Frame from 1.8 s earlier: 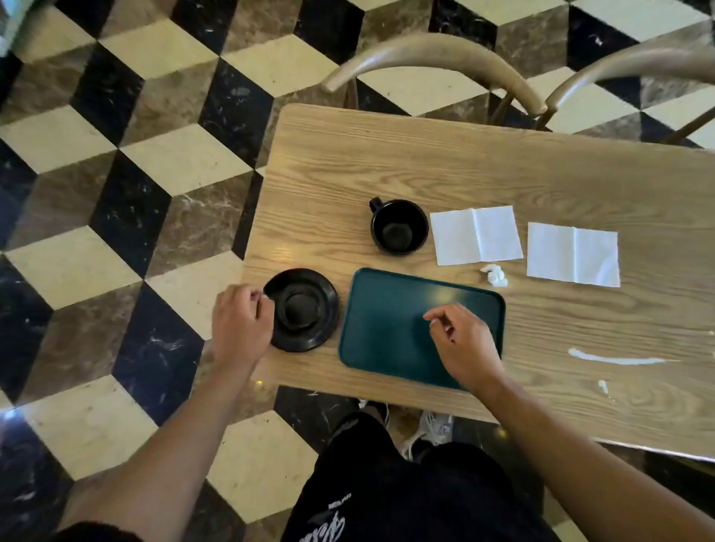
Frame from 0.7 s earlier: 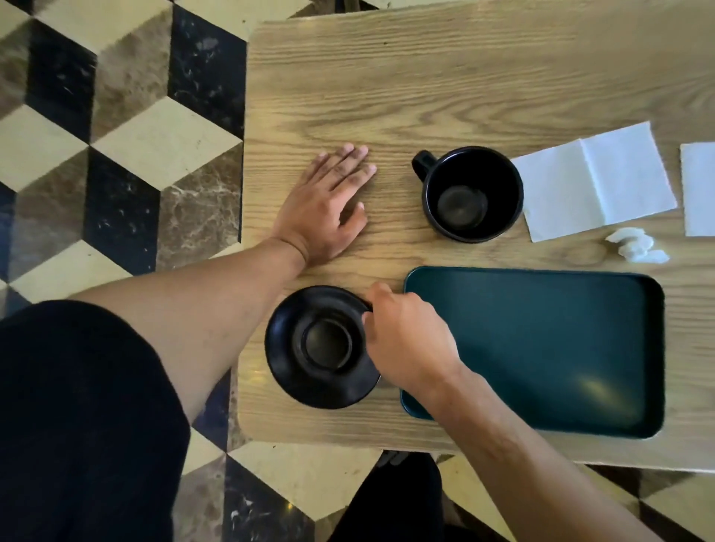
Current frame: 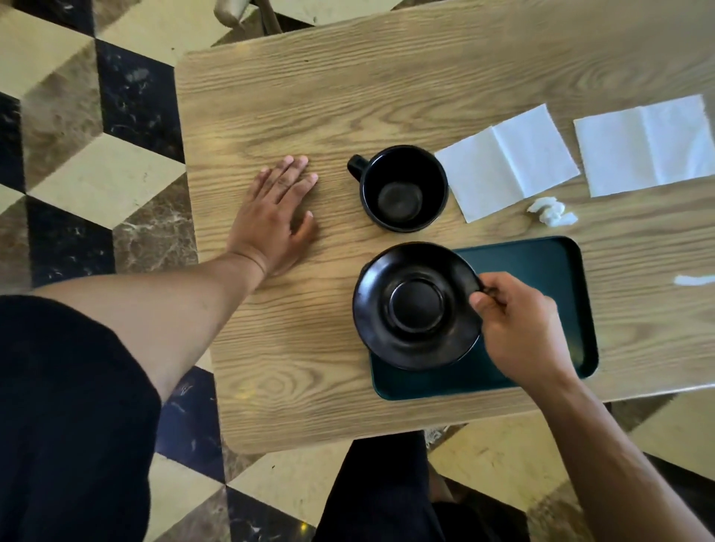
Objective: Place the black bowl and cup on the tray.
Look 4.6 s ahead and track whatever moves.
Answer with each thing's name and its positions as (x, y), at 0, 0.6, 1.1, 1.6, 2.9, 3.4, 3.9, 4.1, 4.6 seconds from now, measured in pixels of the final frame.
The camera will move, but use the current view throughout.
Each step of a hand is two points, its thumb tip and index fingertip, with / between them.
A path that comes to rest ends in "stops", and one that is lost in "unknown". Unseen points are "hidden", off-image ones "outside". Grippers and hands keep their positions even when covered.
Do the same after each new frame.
black saucer: (417, 305) (423, 324) (419, 334) (420, 340) stops
black cup: (403, 188) (403, 188) (403, 188) (403, 188) (399, 189) (509, 216) (523, 274) (516, 275) (503, 271)
right hand: (480, 294)/(472, 287) (485, 313)/(476, 307) (479, 322)/(471, 314) (476, 332)/(470, 329) (373, 237)/(431, 154) (478, 272)/(536, 176) (495, 326)/(544, 235) (490, 326)/(539, 233) (478, 324)/(536, 217)

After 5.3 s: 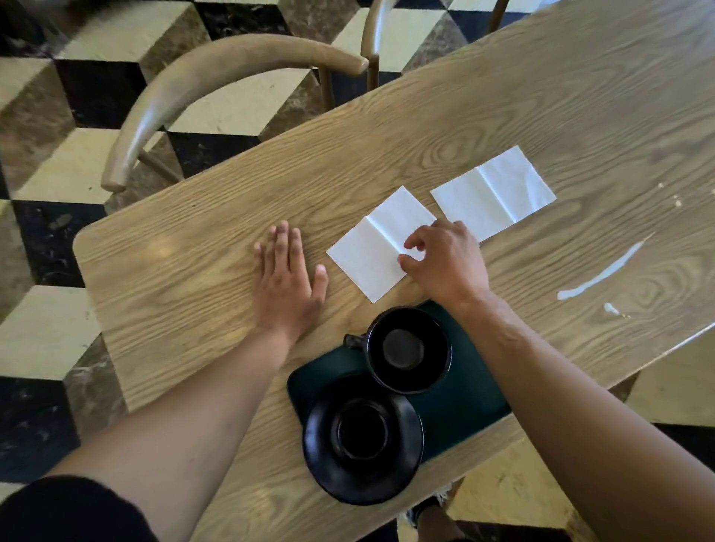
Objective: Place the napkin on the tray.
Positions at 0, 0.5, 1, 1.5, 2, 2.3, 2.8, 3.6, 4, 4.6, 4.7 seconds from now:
white paper napkin: (380, 242) (382, 236) (406, 197) (521, 397) (459, 392) (459, 388) (458, 394) (487, 393) stops
white paper napkin: (494, 193) (494, 193) (494, 193) (494, 193) (494, 193) (494, 193) (494, 193) (494, 193) (488, 195) (530, 236) (530, 236)
right hand: (405, 252)/(409, 242) (410, 250)/(411, 248) (449, 198)/(451, 192) (527, 355)/(515, 340) (480, 373)/(464, 347) (493, 368)/(488, 344) (447, 407)/(452, 367) (514, 221)/(513, 211) (512, 206)/(511, 207) (550, 243)/(560, 231) (543, 250)/(549, 239)

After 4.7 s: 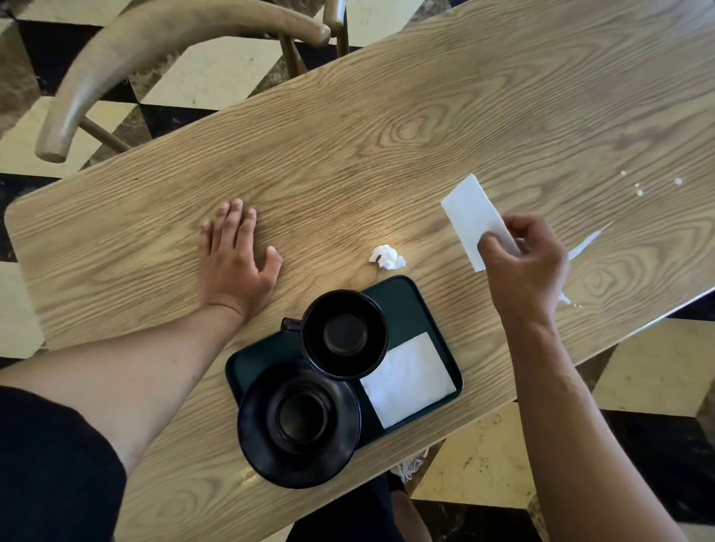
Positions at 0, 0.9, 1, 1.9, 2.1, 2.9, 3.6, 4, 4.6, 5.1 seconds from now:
white paper napkin: (475, 220) (426, 397) (427, 397) (403, 384) (405, 382) stops
crumpled white tissue: (387, 258) (387, 258) (387, 258) (387, 258) (387, 258) (387, 258) (397, 282) (403, 326) stops
right hand: (490, 235)/(495, 223) (438, 372)/(439, 376) (442, 370)/(442, 376) (414, 364)/(426, 368) (427, 364)/(429, 340) (414, 268)/(415, 266) (410, 281)/(404, 273) (407, 327)/(390, 320) (438, 327)/(429, 318) (431, 338)/(424, 328)

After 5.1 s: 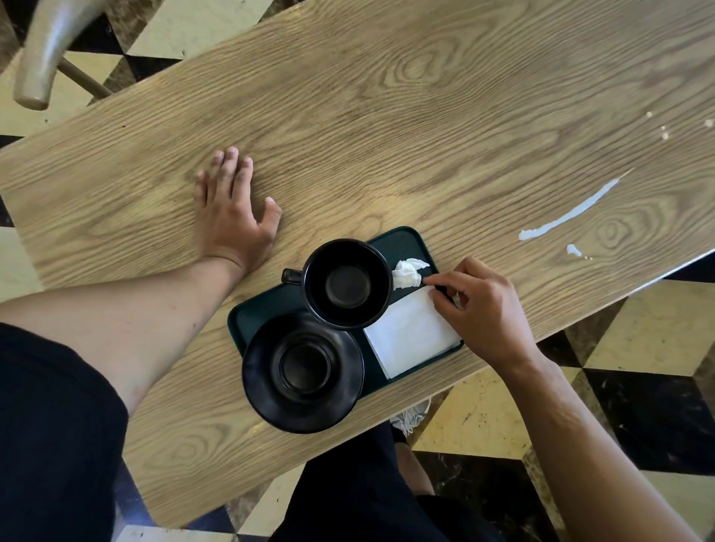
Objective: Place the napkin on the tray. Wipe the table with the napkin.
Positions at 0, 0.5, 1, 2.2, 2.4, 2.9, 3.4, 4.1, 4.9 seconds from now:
white paper napkin: (411, 332) (416, 340) (489, 298) outside outside outside (675, 92) (641, 99) (696, 122)
left hand: (266, 198)/(239, 160) (266, 200)/(240, 161) (265, 201)/(238, 163) (532, 121)/(516, 83) stops
right hand: (436, 291)/(428, 280) (454, 308)/(453, 308) (522, 288)/(541, 273) outside outside outside (668, 115)/(659, 101) (654, 112)/(639, 101) (692, 144)/(684, 128)

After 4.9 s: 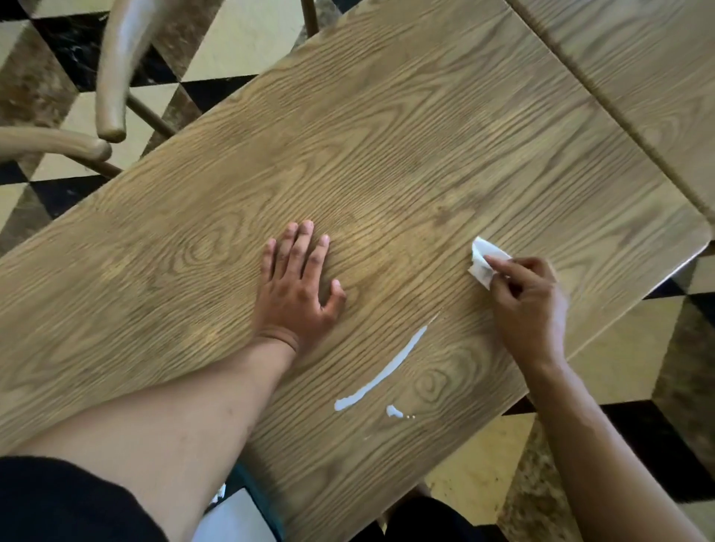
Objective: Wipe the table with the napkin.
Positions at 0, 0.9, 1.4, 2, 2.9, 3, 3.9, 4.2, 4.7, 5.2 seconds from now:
white paper napkin: (488, 262) (386, 318) (449, 364) (413, 393) (444, 302) (396, 343) (371, 416) (381, 371) (420, 397) (454, 319)
right hand: (496, 277)/(485, 261) (410, 322)/(384, 317) (463, 384)/(457, 363) (418, 412)/(420, 389) (442, 321)/(444, 317) (402, 355)/(404, 353) (390, 402)/(388, 400) (383, 383)/(387, 381) (416, 404)/(419, 375) (463, 328)/(465, 318)

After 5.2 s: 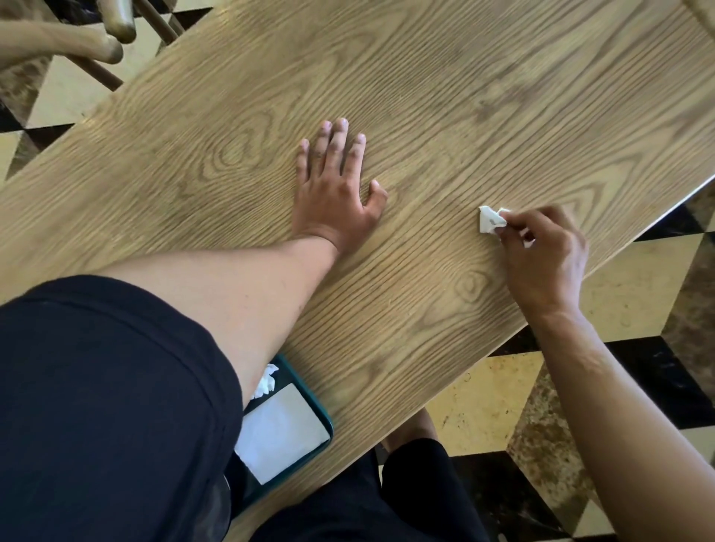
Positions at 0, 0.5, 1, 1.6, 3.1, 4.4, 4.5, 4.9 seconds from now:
white paper napkin: (494, 220) (413, 256) (515, 195) (542, 213) (481, 247) (234, 368) (240, 365) (240, 365)
left hand: (371, 183)/(351, 136) (370, 182)/(351, 136) (371, 182)/(351, 136) (371, 181)/(351, 136) (361, 186)/(347, 146) (408, 374)/(376, 337) (407, 379)/(383, 352) (391, 456)/(370, 407)
right hand: (504, 228)/(506, 218) (427, 261)/(427, 261) (529, 205)/(530, 199) (555, 222)/(555, 219) (492, 257)/(492, 249) (251, 351)/(234, 342) (265, 352)/(248, 341) (360, 409)/(351, 382)

